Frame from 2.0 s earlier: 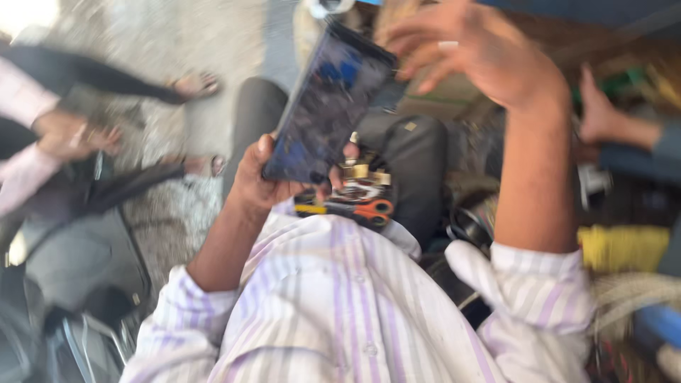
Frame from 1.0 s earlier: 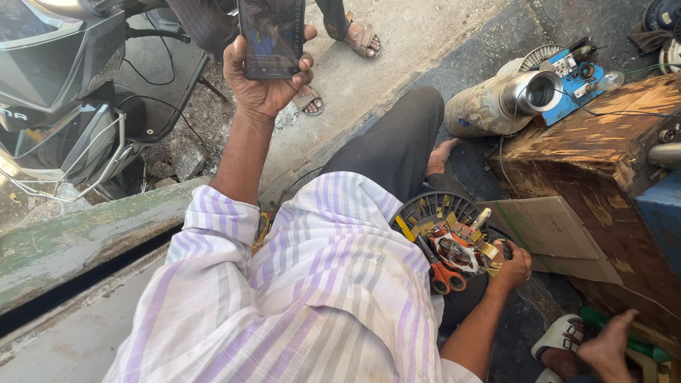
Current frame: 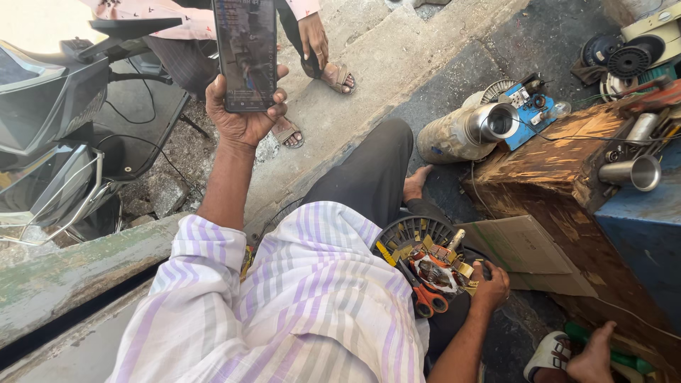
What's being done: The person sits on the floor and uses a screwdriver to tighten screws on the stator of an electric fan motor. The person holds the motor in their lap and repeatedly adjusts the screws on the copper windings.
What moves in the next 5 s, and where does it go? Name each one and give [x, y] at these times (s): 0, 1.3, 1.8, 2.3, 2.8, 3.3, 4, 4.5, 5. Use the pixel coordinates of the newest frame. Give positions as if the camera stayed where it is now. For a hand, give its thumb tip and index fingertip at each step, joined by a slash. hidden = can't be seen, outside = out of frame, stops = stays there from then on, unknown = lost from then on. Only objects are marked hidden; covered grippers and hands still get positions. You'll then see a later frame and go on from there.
black smartphone: [247, 51] [261, 63] hidden hidden hidden hidden hidden hidden hidden
fan motor stator on black round base: [436, 259] [439, 260] [439, 261] [438, 266] [438, 261] [459, 270] [448, 265] [462, 269] [452, 266]
left hand: [214, 78]/[260, 52] [226, 74]/[278, 56] [222, 50]/[271, 39] [297, 44]/[298, 52] [406, 190]/[410, 179] [459, 274]/[477, 266] [480, 265]/[475, 258] [486, 292]/[484, 283] [471, 305]/[475, 301]
right hand: [476, 258]/[489, 256] [475, 256]/[489, 255] [472, 253]/[488, 252] [473, 253]/[488, 252] [479, 257]/[493, 256] [487, 274]/[481, 257] [504, 286]/[513, 294] [485, 268]/[492, 267] [489, 294]/[492, 293]

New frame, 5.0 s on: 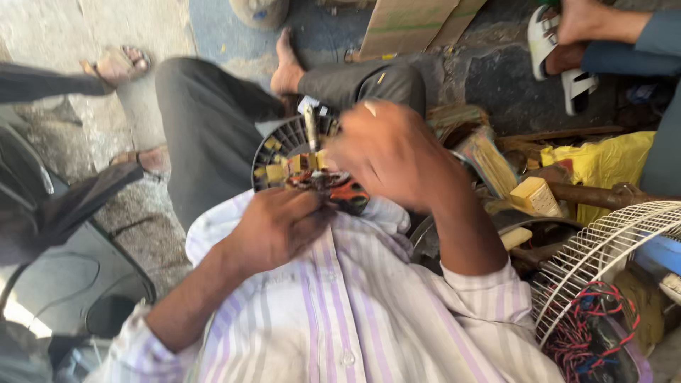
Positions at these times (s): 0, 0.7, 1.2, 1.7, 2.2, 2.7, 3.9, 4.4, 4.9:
fan motor stator on black round base: [312, 163] [309, 163] [320, 165] [333, 159] [320, 163] [292, 159] [313, 157] [318, 156] [311, 158]
left hand: [332, 202]/[327, 200] [315, 188]/[305, 195] [320, 173]/[321, 153] [337, 195]/[351, 171] [313, 168]/[309, 160] [362, 197]/[370, 180] [325, 193]/[337, 183] [314, 178]/[310, 175] [338, 124]/[323, 117]
right hand: [344, 166]/[346, 160] [333, 157]/[336, 152] [353, 202]/[356, 203] [379, 194]/[367, 187] [328, 132]/[331, 123] [374, 142]/[387, 132] [350, 236]/[368, 231] [349, 100]/[352, 91] [356, 151]/[364, 151]

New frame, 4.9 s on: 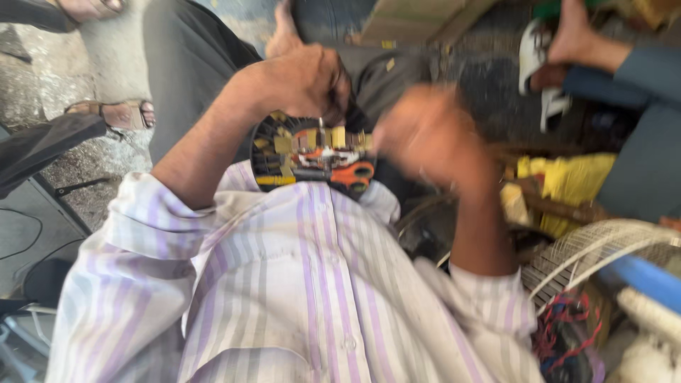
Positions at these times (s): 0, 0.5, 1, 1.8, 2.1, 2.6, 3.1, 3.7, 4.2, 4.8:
fan motor stator on black round base: [319, 140] [342, 154] [341, 134] [327, 160] [351, 151] [319, 152] [348, 158] [349, 162] [341, 145] [339, 145]
left hand: [352, 109]/[338, 99] [359, 130]/[340, 118] [333, 152]/[323, 151] [373, 129]/[353, 112] [357, 188]/[357, 168] [351, 122]/[336, 115] [347, 124]/[339, 123] [348, 132]/[332, 130] [329, 158]/[316, 163] [317, 162]/[314, 164]
right hand: [367, 139]/[374, 141] [371, 97]/[376, 91] [346, 113]/[351, 104] [398, 96]/[401, 92] [391, 152]/[391, 144] [373, 138]/[375, 133] [378, 93]/[383, 87] [365, 98]/[371, 92] [355, 102]/[357, 100] [392, 141]/[396, 137]

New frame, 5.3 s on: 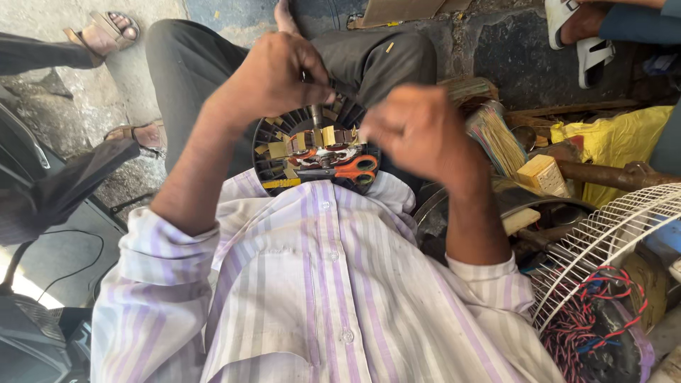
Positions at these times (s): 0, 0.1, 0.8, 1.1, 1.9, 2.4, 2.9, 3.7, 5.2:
fan motor stator on black round base: [319, 138] [318, 143] [317, 148] [318, 139] [280, 133] [293, 114] [324, 163] [341, 135] [336, 128]
left hand: [332, 101]/[323, 90] [324, 113]/[318, 101] [330, 109]/[320, 102] [331, 169]/[315, 175] [374, 137]/[379, 125] [394, 148]/[406, 141] [358, 144]/[352, 126] [341, 158]/[352, 115] [331, 151]/[334, 129]
right hand: [363, 126]/[373, 122] [360, 165]/[366, 160] [367, 104]/[377, 104] [345, 145]/[349, 137] [387, 100]/[392, 94] [431, 84]/[436, 78] [449, 54]/[454, 38] [374, 141]/[370, 107] [365, 126]/[365, 113]

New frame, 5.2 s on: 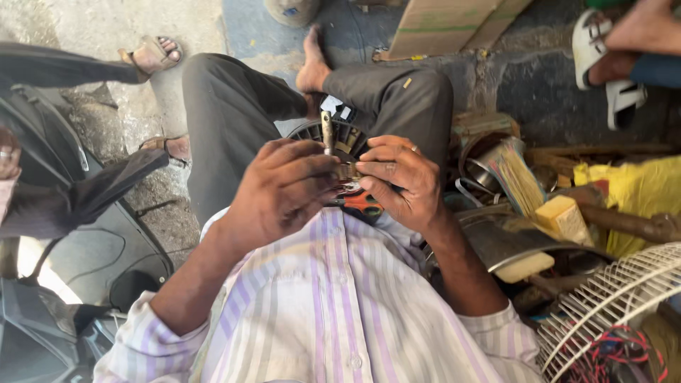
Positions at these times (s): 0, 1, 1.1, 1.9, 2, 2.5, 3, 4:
fan motor stator on black round base: [338, 168] [327, 161] [331, 166] [335, 176] [320, 173] [333, 166] [328, 171] [354, 179]
left hand: [330, 191]/[334, 172] [356, 127]/[333, 124] [352, 134]/[341, 130] [341, 156]/[325, 151] [352, 155]/[343, 146] [341, 161]/[328, 158] [325, 205]/[319, 207] [368, 145]/[383, 131]
right hand: [369, 166]/[370, 154] [374, 117]/[380, 115] [377, 156]/[385, 158] [363, 126]/[368, 120] [368, 157]/[372, 152] [355, 114]/[361, 107] [339, 151]/[344, 144] [403, 108]/[412, 106]

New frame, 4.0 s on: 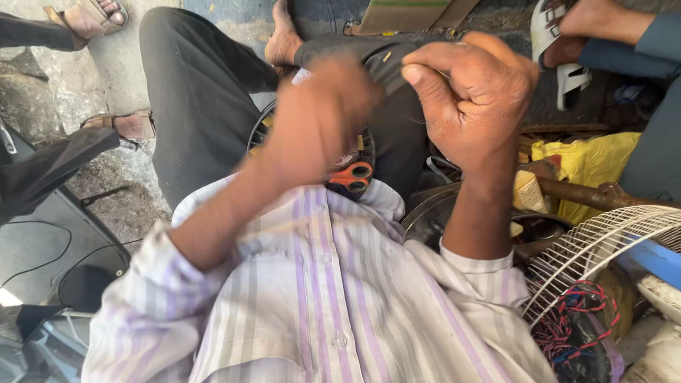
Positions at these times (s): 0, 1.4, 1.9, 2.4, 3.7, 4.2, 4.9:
fan motor stator on black round base: [340, 151] [325, 146] [305, 146] [314, 152] [310, 143] [331, 142] [334, 147]
left hand: [355, 115]/[371, 99] [318, 150]/[315, 143] [332, 108]/[325, 101] [349, 95]/[343, 92] [341, 97]/[331, 84] [345, 110]/[340, 110] [310, 165]/[302, 152]
right hand: [396, 71]/[405, 70] [349, 192]/[348, 189] [357, 186]/[355, 180] [357, 133]/[363, 126] [356, 182]/[362, 181] [364, 95]/[376, 91] [339, 95]/[340, 89]

